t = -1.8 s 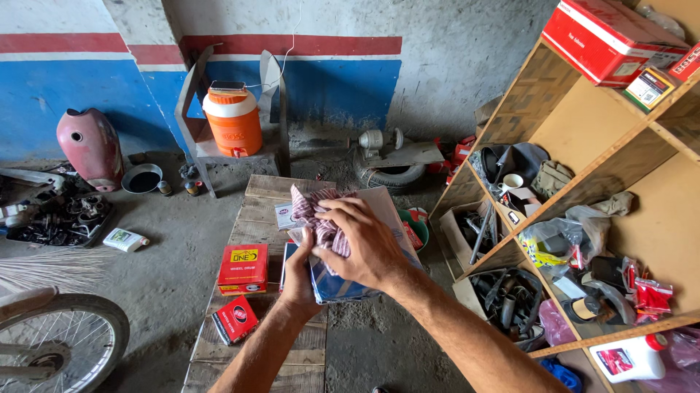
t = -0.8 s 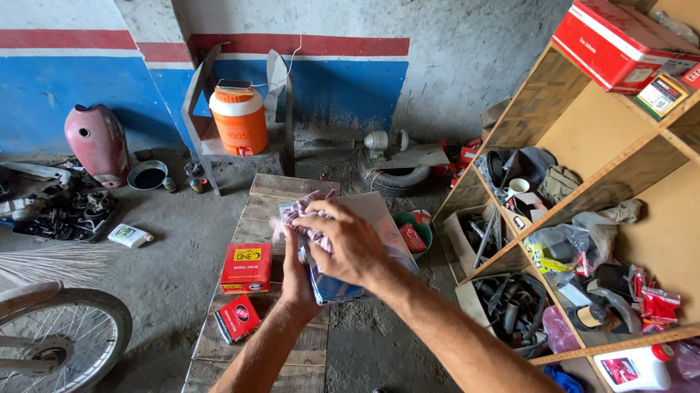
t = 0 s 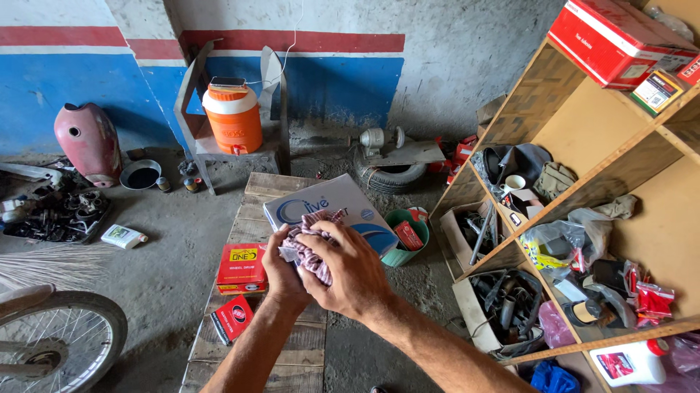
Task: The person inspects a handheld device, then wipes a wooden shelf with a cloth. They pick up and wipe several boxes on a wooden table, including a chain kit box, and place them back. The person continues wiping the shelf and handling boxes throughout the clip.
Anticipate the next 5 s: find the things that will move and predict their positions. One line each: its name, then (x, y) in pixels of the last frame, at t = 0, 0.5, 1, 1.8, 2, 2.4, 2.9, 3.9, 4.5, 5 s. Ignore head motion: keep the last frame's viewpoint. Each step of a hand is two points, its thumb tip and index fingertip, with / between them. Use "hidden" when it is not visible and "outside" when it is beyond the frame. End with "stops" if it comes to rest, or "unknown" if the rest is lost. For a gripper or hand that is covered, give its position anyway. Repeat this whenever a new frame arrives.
blue and white chain kit box: (330, 218) (318, 231) (319, 231) (332, 249) (335, 251) (329, 244) (316, 231) (315, 210) (333, 239) (318, 227)
red and white striped cloth: (312, 245) (343, 228) (388, 214) (378, 208) (375, 199) (374, 209) (381, 218) (370, 221) (381, 202) (366, 185)
left hand: (283, 226)/(315, 219) (277, 231)/(318, 228) (275, 237)/(310, 234) (280, 243)/(316, 239) (282, 244)/(316, 241) (275, 239)/(311, 238) (279, 232)/(299, 225) (282, 217)/(311, 216) (291, 224)/(312, 234) (280, 215)/(299, 221)
right hand: (303, 272)/(306, 236) (343, 242)/(353, 216) (379, 217)/(386, 210) (377, 197)/(374, 189) (375, 184)/(368, 183) (369, 197)/(368, 191) (382, 205)/(380, 196) (365, 215)/(399, 213) (374, 203)/(373, 191) (362, 189)/(356, 183)

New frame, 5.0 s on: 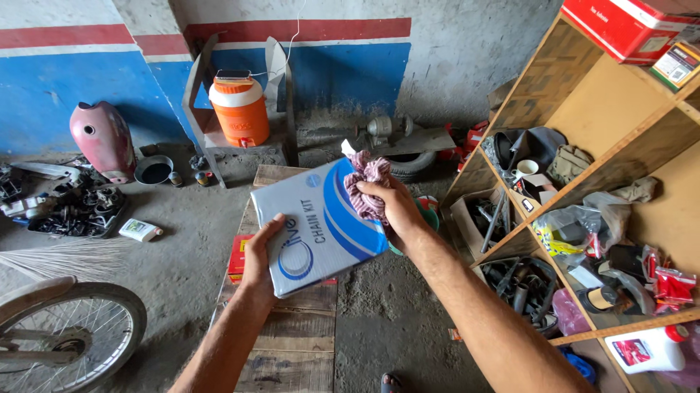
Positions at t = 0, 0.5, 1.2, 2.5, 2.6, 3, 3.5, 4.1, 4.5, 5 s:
blue and white chain kit box: (319, 227) (313, 228) (312, 225) (297, 201) (296, 202) (297, 198) (311, 193) (347, 227) (349, 231) (330, 219)
red and white striped cloth: (366, 183) (365, 206) (364, 190) (358, 211) (359, 207) (363, 195) (366, 204) (399, 203) (401, 195) (409, 194)
left hand: (280, 216)/(300, 221) (272, 222)/(290, 226) (271, 224)/(293, 226) (278, 214)/(281, 209) (281, 214)/(284, 209) (291, 214)/(285, 206) (309, 219)/(297, 204) (296, 217)/(315, 212) (312, 221)/(334, 221) (304, 219)/(318, 216)
right hand: (362, 188)/(357, 181) (358, 209)/(354, 195) (361, 193)/(356, 185) (348, 211)/(360, 196) (350, 209)/(372, 194) (359, 195)/(368, 184) (362, 209)/(376, 187) (401, 215)/(400, 194) (406, 201)/(395, 196) (410, 195)/(401, 188)

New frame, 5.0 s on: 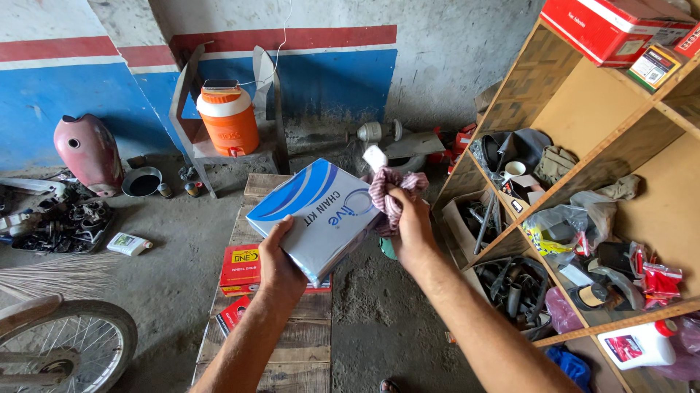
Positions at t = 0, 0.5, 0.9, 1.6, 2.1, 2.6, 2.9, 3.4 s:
blue and white chain kit box: (315, 218) (311, 208) (316, 209) (340, 219) (359, 217) (363, 216) (364, 218) (358, 212)
red and white striped cloth: (393, 191) (371, 201) (371, 207) (405, 212) (415, 230) (413, 239) (413, 231) (427, 198)
left hand: (288, 219)/(302, 216) (292, 215)/(302, 212) (300, 220)/(307, 215) (330, 232)/(332, 224) (348, 230)/(350, 223) stops
right hand: (393, 192)/(385, 185) (367, 207)/(383, 194) (370, 210)/(382, 196) (405, 215)/(412, 204) (415, 235)/(418, 223) (413, 244)/(419, 231) (415, 231)/(423, 217) (426, 197)/(433, 193)

